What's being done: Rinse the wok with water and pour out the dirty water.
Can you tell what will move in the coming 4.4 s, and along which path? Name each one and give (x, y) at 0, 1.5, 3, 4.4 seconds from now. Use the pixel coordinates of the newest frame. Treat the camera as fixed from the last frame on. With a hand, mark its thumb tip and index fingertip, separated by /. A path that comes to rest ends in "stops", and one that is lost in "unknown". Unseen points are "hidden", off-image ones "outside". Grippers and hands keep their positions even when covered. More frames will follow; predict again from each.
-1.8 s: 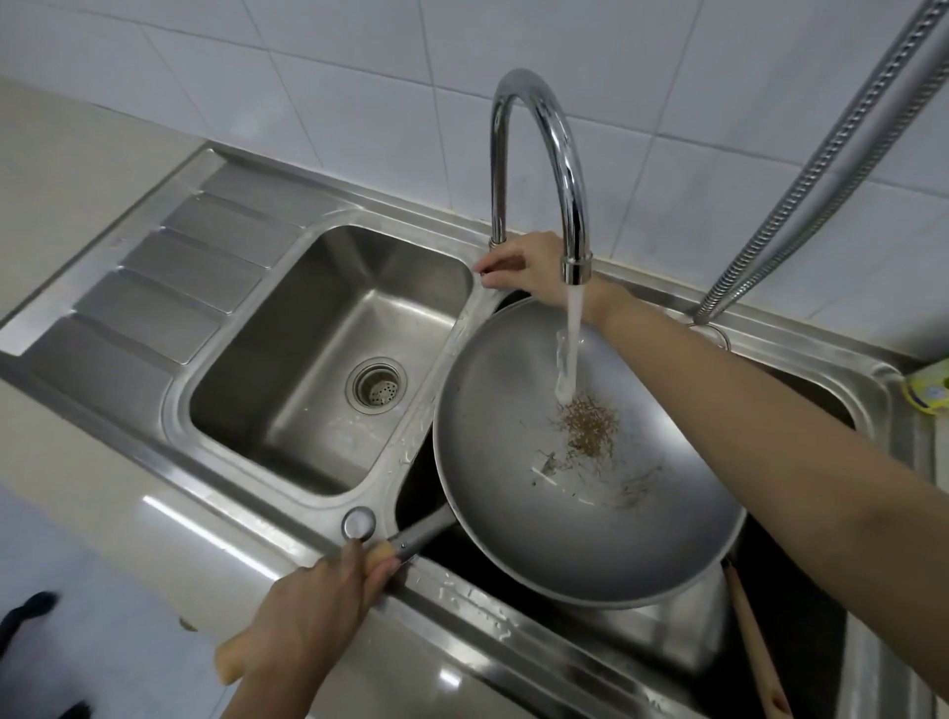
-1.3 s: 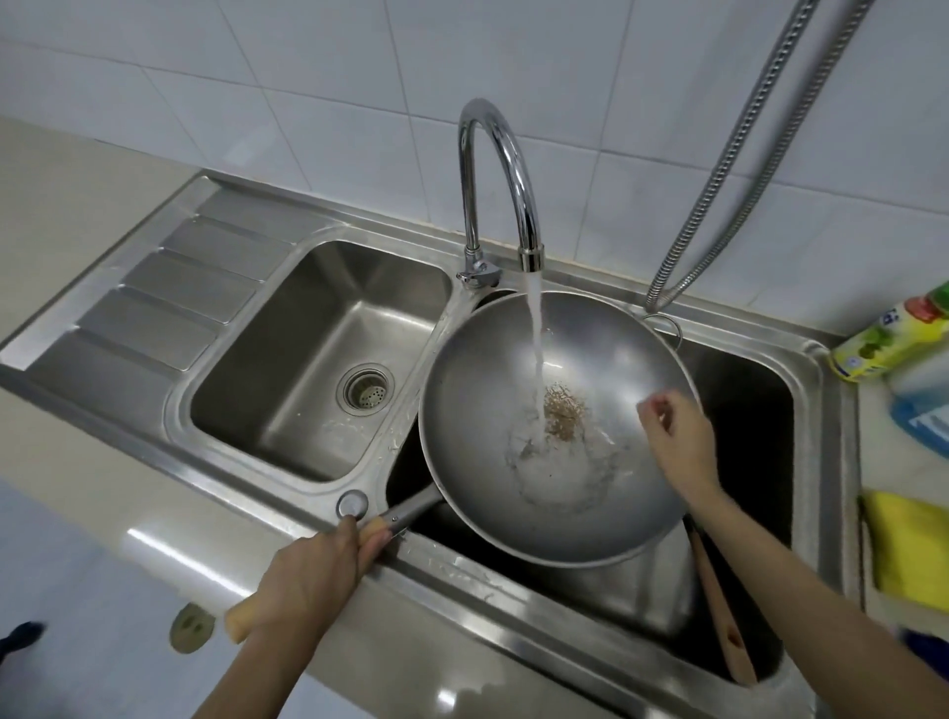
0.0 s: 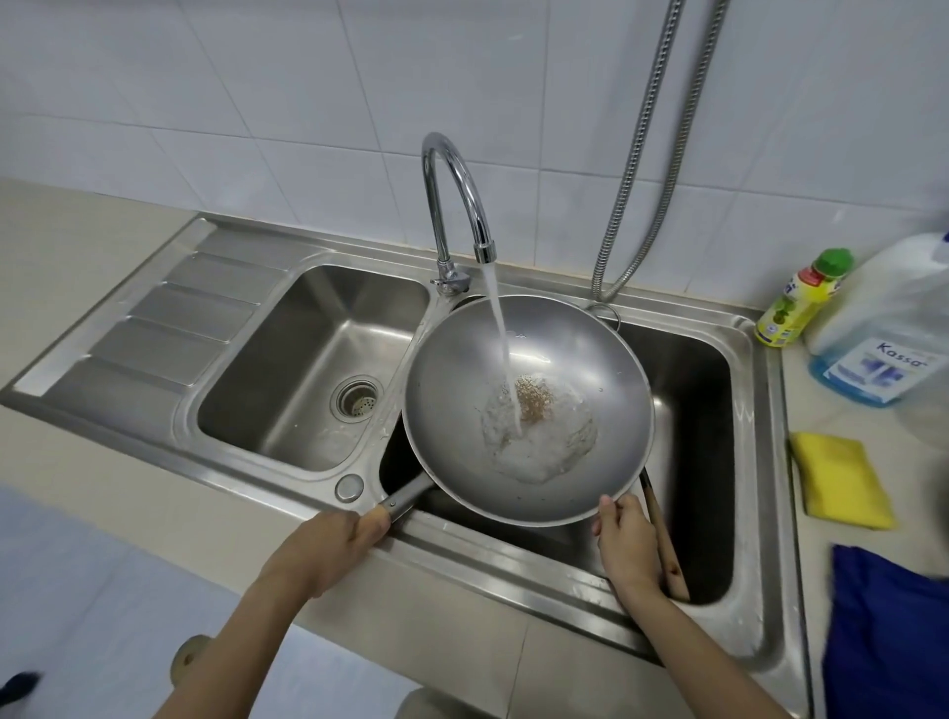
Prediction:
steel wok with wooden handle: (526, 411) (523, 400) (525, 407) (496, 363)
chrome faucet lever: (446, 282) (440, 280) (457, 256) (457, 256)
left hand: (388, 509)/(351, 548) (382, 514)/(361, 533) (389, 518)/(372, 552) (396, 542)/(373, 559)
right hand: (608, 498)/(602, 522) (432, 294)/(444, 290) (581, 516)/(574, 519) (512, 491)/(512, 485)

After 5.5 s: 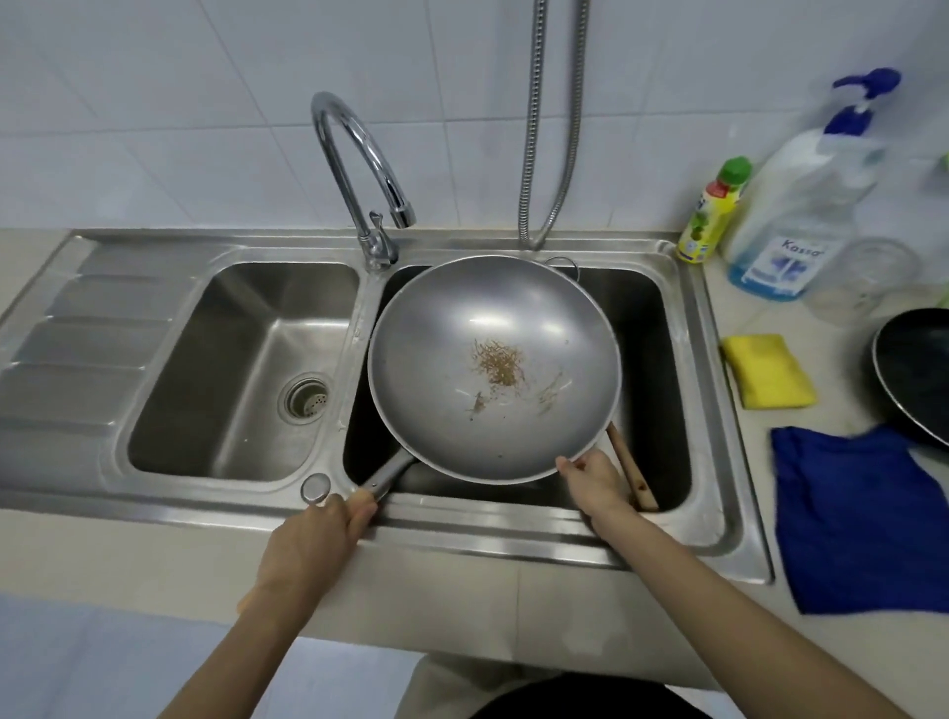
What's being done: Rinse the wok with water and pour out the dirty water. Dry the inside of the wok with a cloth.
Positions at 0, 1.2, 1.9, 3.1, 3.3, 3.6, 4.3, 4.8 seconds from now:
dark blue cloth: (863, 519) (895, 519) (571, 353) (557, 308) (525, 361) (458, 408) (456, 380) (518, 297)
left hand: (371, 499)/(347, 500) (359, 507)/(331, 518) (367, 508)/(367, 494) (375, 495)/(344, 511) (376, 501)/(343, 516) (376, 499)/(342, 514) (375, 497)/(341, 519) (366, 497)/(339, 521)
right hand: (560, 456)/(566, 468) (854, 508)/(860, 486) (573, 350)/(562, 325) (543, 352)/(540, 310) (496, 393)/(504, 365) (440, 445)/(434, 411) (430, 414)/(439, 383) (523, 339)/(504, 306)

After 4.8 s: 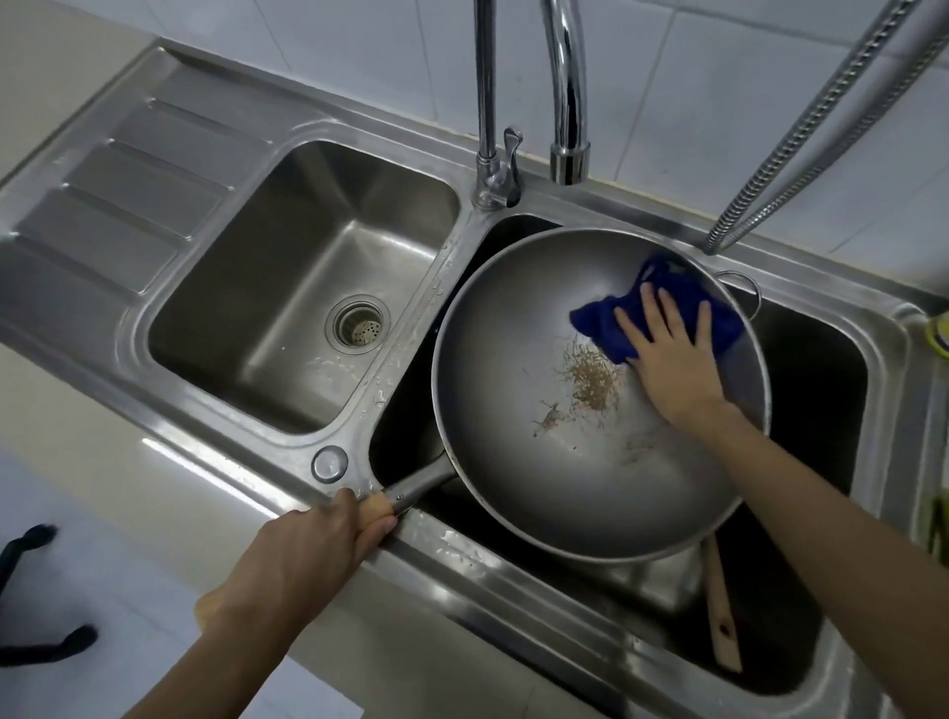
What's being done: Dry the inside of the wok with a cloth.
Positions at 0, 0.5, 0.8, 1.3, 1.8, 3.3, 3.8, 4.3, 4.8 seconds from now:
steel wok with wooden handle: (599, 394) (604, 397) (599, 393) (604, 392) (601, 395) (605, 410) (599, 414) (596, 418) (686, 548)
dark blue cloth: (658, 311) (501, 373) (637, 292) (471, 350) (605, 447) (788, 502) outside outside outside
left hand: (379, 535)/(342, 526) (381, 529)/(348, 516) (387, 511)/(342, 531) (387, 505)/(340, 522) (396, 521)/(358, 506) (394, 517)/(386, 491) (355, 521)/(396, 488) (364, 525)/(393, 496) (391, 563)/(385, 564)
right hand: (635, 360)/(629, 309) (477, 412)/(481, 364) (618, 334)/(614, 281) (437, 380)/(445, 340) (590, 486)/(582, 449) (766, 519)/(768, 478) (905, 692)/outside (701, 545)/(704, 552) outside

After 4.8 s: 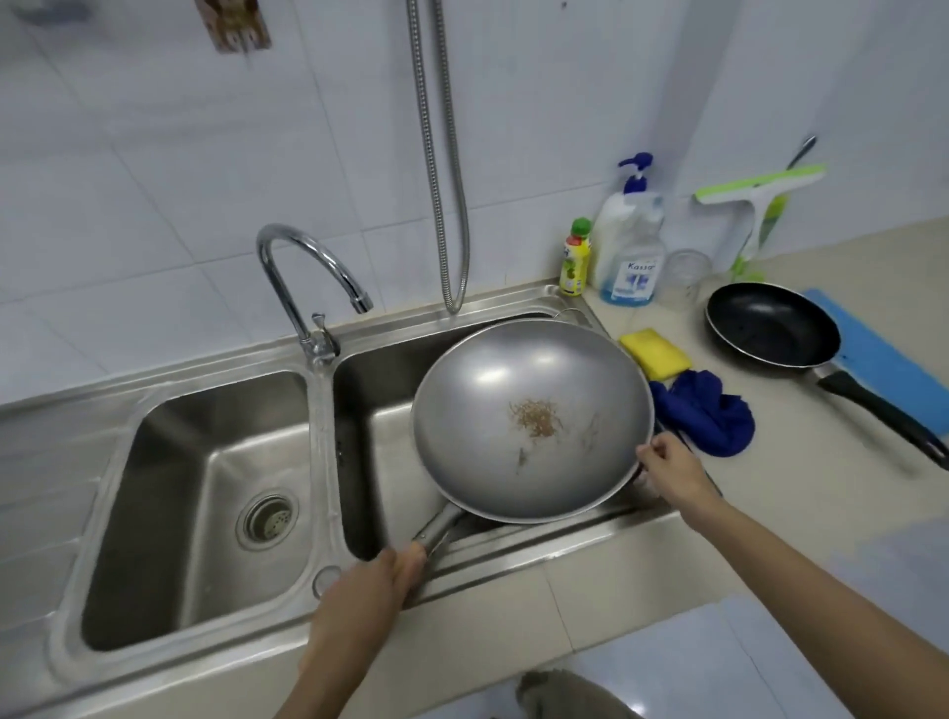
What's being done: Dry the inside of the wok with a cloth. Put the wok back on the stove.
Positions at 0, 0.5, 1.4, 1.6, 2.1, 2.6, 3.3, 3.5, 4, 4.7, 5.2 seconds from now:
steel wok with wooden handle: (532, 421) (791, 267) outside outside outside outside outside outside outside outside outside
left hand: (414, 563)/(411, 572) (593, 420)/(562, 452) outside outside outside outside outside outside outside outside outside
right hand: (640, 447)/(645, 460) (942, 365)/(948, 379) outside outside outside outside outside outside outside outside outside

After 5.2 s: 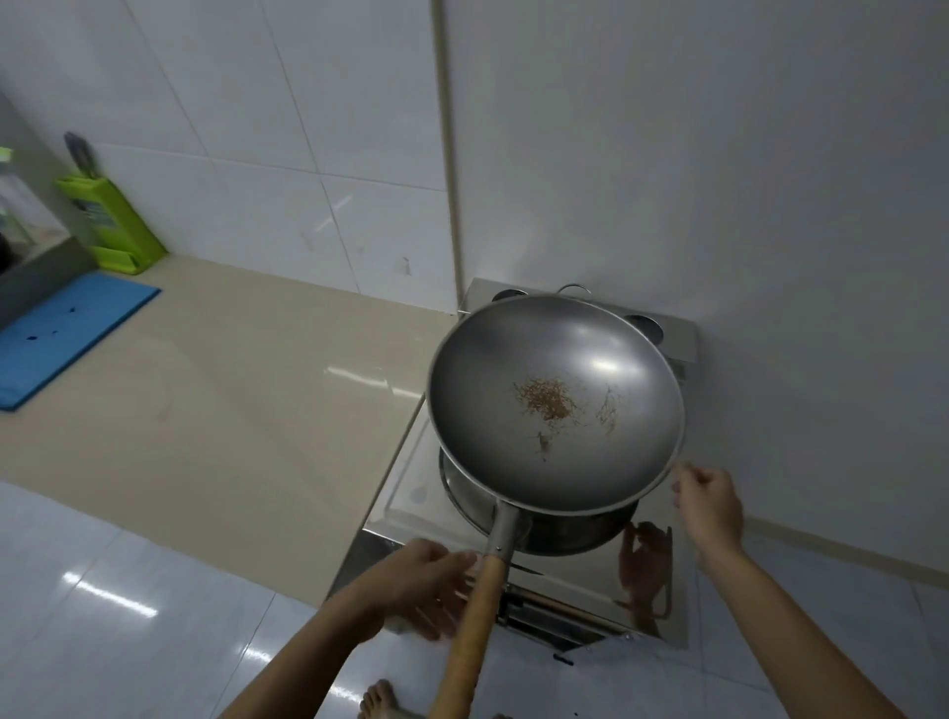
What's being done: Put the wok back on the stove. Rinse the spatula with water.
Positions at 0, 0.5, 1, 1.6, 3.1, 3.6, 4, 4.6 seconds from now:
left hand: (474, 552)/(467, 583) (267, 406)/(251, 407) outside outside outside outside outside outside
right hand: (681, 463)/(678, 482) (383, 373)/(398, 348) outside outside outside outside outside outside

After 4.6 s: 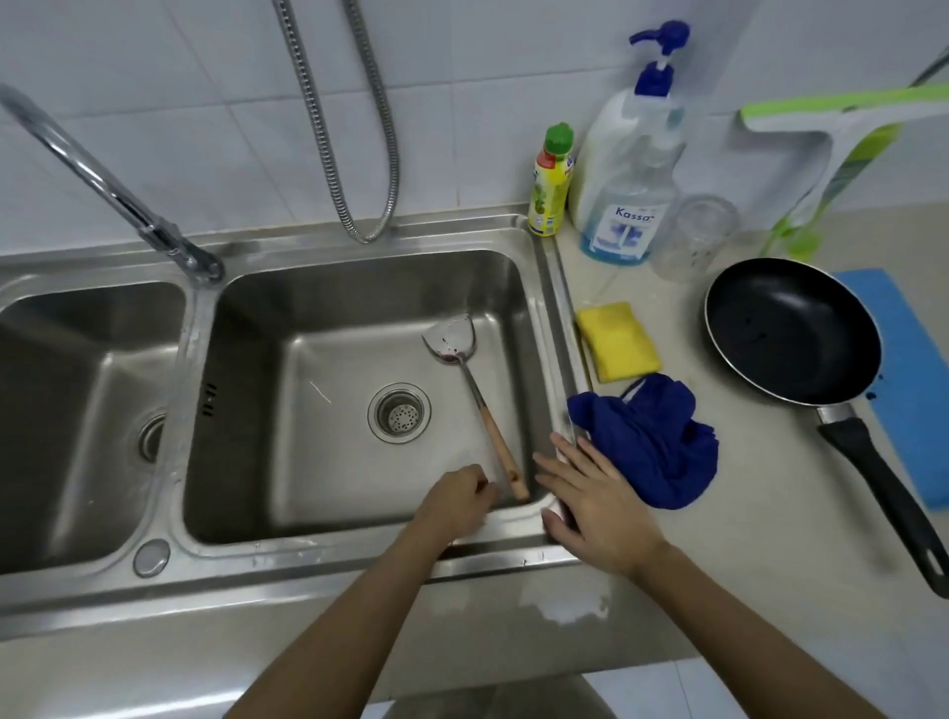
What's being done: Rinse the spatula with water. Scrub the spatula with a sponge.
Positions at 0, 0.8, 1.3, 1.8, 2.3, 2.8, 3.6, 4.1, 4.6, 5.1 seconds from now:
chrome faucet lever: (194, 255) (194, 255) (194, 255) (172, 234) (173, 245) (173, 255) (180, 262) stops
metal spatula with wooden handle: (480, 403) (447, 408) (256, 408) (158, 384) (152, 382) (150, 396) (232, 412) (262, 405) (123, 461) (183, 470)
yellow sponge: (617, 341) (617, 341) (617, 341) hidden hidden hidden (598, 324) (422, 312) (270, 368) (308, 358)
left hand: (497, 481)/(483, 496) (460, 454)/(461, 454) (230, 479)/(230, 496) (102, 464)/(85, 491) (101, 454)/(83, 481) (94, 461)/(84, 491) (182, 454)/(172, 475) (209, 450)/(202, 477) (54, 529)/(72, 557) (122, 525)/(137, 566)
right hand: (542, 509)/(537, 478) (544, 506)/(535, 466) (368, 371)/(360, 357) (161, 231)/(189, 236) unknown

